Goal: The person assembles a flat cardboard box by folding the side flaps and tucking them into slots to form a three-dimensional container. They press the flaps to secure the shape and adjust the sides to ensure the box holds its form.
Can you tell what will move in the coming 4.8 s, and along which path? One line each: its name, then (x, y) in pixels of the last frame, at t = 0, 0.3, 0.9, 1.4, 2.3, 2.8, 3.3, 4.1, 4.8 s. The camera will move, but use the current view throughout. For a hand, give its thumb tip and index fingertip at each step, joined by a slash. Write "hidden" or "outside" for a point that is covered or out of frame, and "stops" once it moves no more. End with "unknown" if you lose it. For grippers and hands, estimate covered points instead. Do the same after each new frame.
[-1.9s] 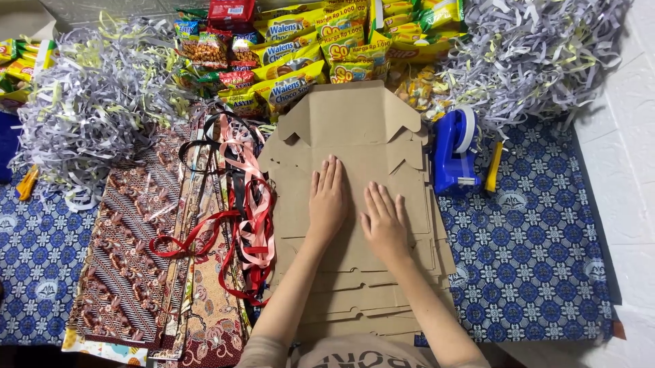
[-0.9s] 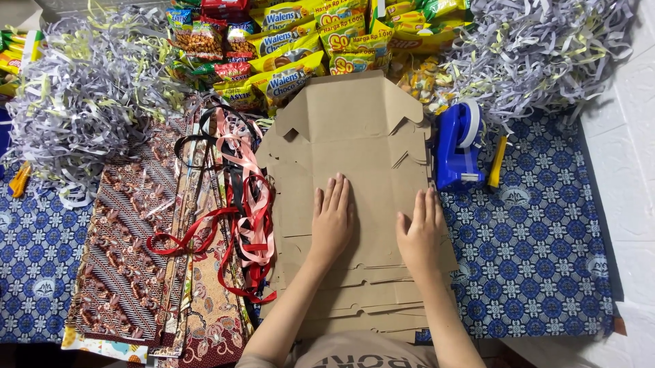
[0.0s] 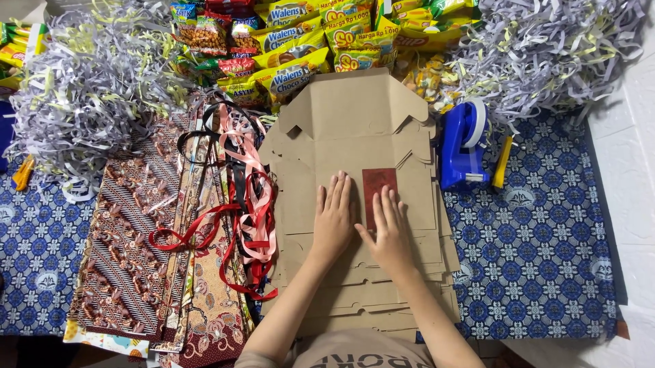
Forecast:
left hand: (352, 205)/(350, 177) (353, 209)/(366, 184) stops
right hand: (355, 223)/(373, 194) (365, 220)/(371, 197) (368, 192)/(379, 170) (368, 197)/(378, 172) (372, 231)/(379, 206) (371, 250)/(377, 224) (423, 234)/(420, 228) (423, 221)/(415, 210) (362, 211)/(367, 186)

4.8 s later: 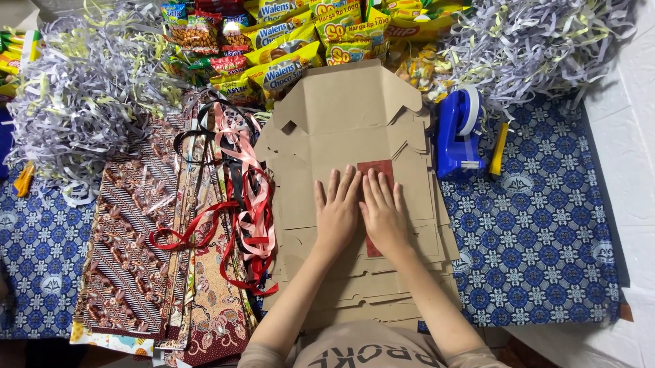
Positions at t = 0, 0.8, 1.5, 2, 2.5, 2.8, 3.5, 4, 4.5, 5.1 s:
left hand: (357, 204)/(359, 173) (285, 204)/(280, 185) (291, 207)/(284, 188) (296, 212)/(289, 186) (344, 209)/(331, 180) (350, 216)/(340, 188) (349, 215)/(334, 186) (302, 218)/(320, 201) (312, 217)/(318, 203) (303, 243)/(288, 213)
right hand: (360, 202)/(363, 177) (358, 202)/(360, 176) (357, 201)/(359, 176) (357, 202)/(360, 177) (359, 203)/(360, 177) (359, 202)/(355, 178) (365, 202)/(341, 187) (364, 204)/(344, 187) (366, 206)/(337, 190) (365, 205)/(338, 193)

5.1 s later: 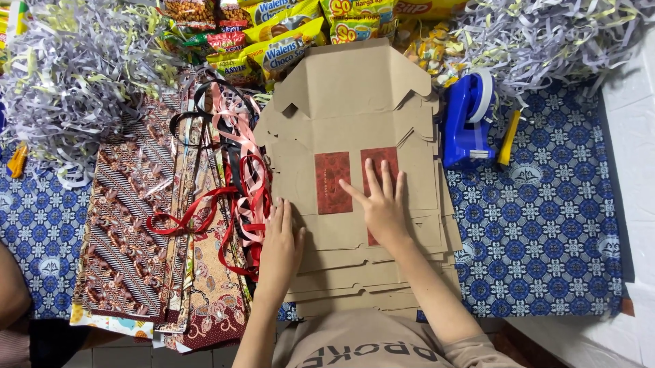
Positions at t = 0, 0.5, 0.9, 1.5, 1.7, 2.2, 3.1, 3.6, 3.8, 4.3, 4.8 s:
left hand: (303, 231)/(289, 201) (300, 239)/(295, 222) (299, 234)/(301, 223) (311, 242)/(305, 228) (306, 236)/(302, 231) (307, 232)/(298, 231) (296, 241)/(290, 212) (294, 240)/(283, 223) (304, 245)/(292, 236) (294, 259)/(289, 245) (321, 251)/(319, 224)

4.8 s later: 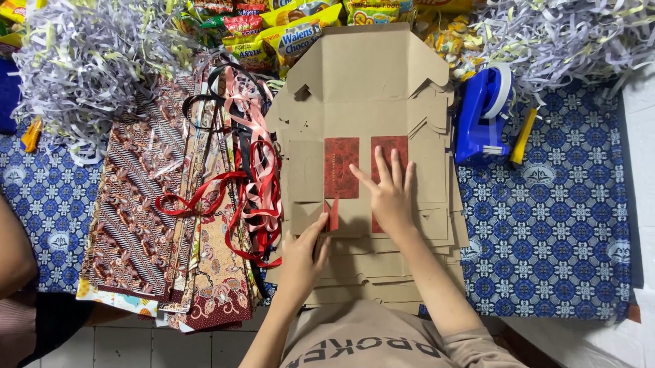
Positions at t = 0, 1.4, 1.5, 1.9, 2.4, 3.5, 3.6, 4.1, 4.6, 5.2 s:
left hand: (329, 239)/(328, 212) (362, 167)/(364, 146) (363, 163)/(363, 141) (373, 162)/(373, 131) (386, 164)/(374, 132) (386, 164)/(375, 132) (385, 164)/(376, 131) (382, 164)/(374, 132) (351, 157)/(356, 133) (313, 124)/(310, 106)
right hand: (380, 184)/(351, 167) (384, 185)/(370, 157) (387, 182)/(374, 155) (389, 154)/(379, 142) (406, 137)/(422, 108) (391, 134)/(419, 102) (380, 136)/(399, 106) (373, 136)/(394, 110) stops

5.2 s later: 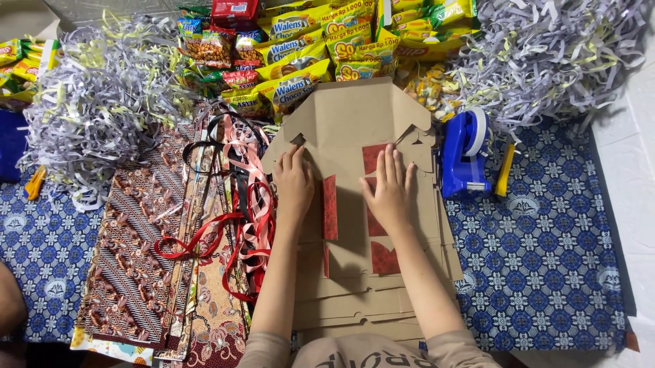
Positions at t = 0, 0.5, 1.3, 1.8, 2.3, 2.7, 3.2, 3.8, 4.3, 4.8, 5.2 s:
left hand: (307, 167)/(303, 151) (273, 162)/(264, 151) (258, 179)/(248, 168) (299, 168)/(302, 148) (299, 158)/(294, 139) (300, 162)/(292, 157) (313, 160)/(313, 151) (358, 179)/(355, 153) (355, 191)/(365, 166) (361, 191)/(366, 167) (361, 192)/(364, 167)
right hand: (360, 180)/(380, 152) (361, 179)/(380, 152) (361, 179)/(380, 152) (360, 179)/(380, 152) (362, 179)/(380, 152) (360, 179)/(379, 151) (362, 177)/(381, 151) (362, 180)/(379, 154) (370, 191)/(369, 167) (406, 150)/(430, 122) (357, 161)/(368, 138)

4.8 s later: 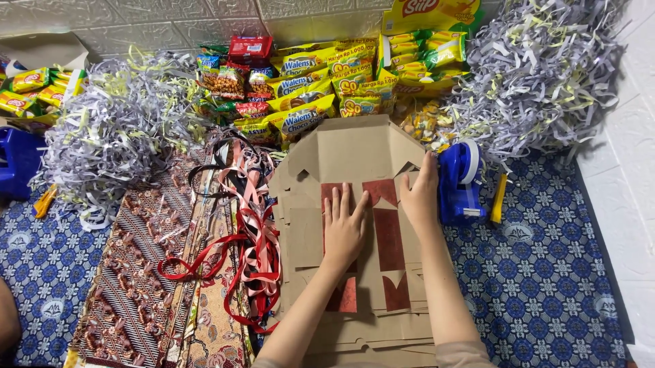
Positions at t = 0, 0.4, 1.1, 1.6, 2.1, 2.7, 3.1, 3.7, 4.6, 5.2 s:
left hand: (364, 215)/(368, 192) (363, 216)/(367, 193) (354, 206)/(349, 188) (326, 190)/(321, 168) (325, 181)/(294, 168) (332, 197)/(325, 170) (336, 197)/(341, 170) (353, 185)/(364, 166) stops
right hand: (406, 177)/(428, 152) (360, 187)/(371, 165) (366, 186)/(371, 164) (366, 185)/(371, 164) (366, 184)/(371, 163) (365, 184)/(371, 163) (365, 184)/(370, 163) (371, 176)/(371, 156) (369, 157)/(377, 136) (370, 157)/(377, 137)

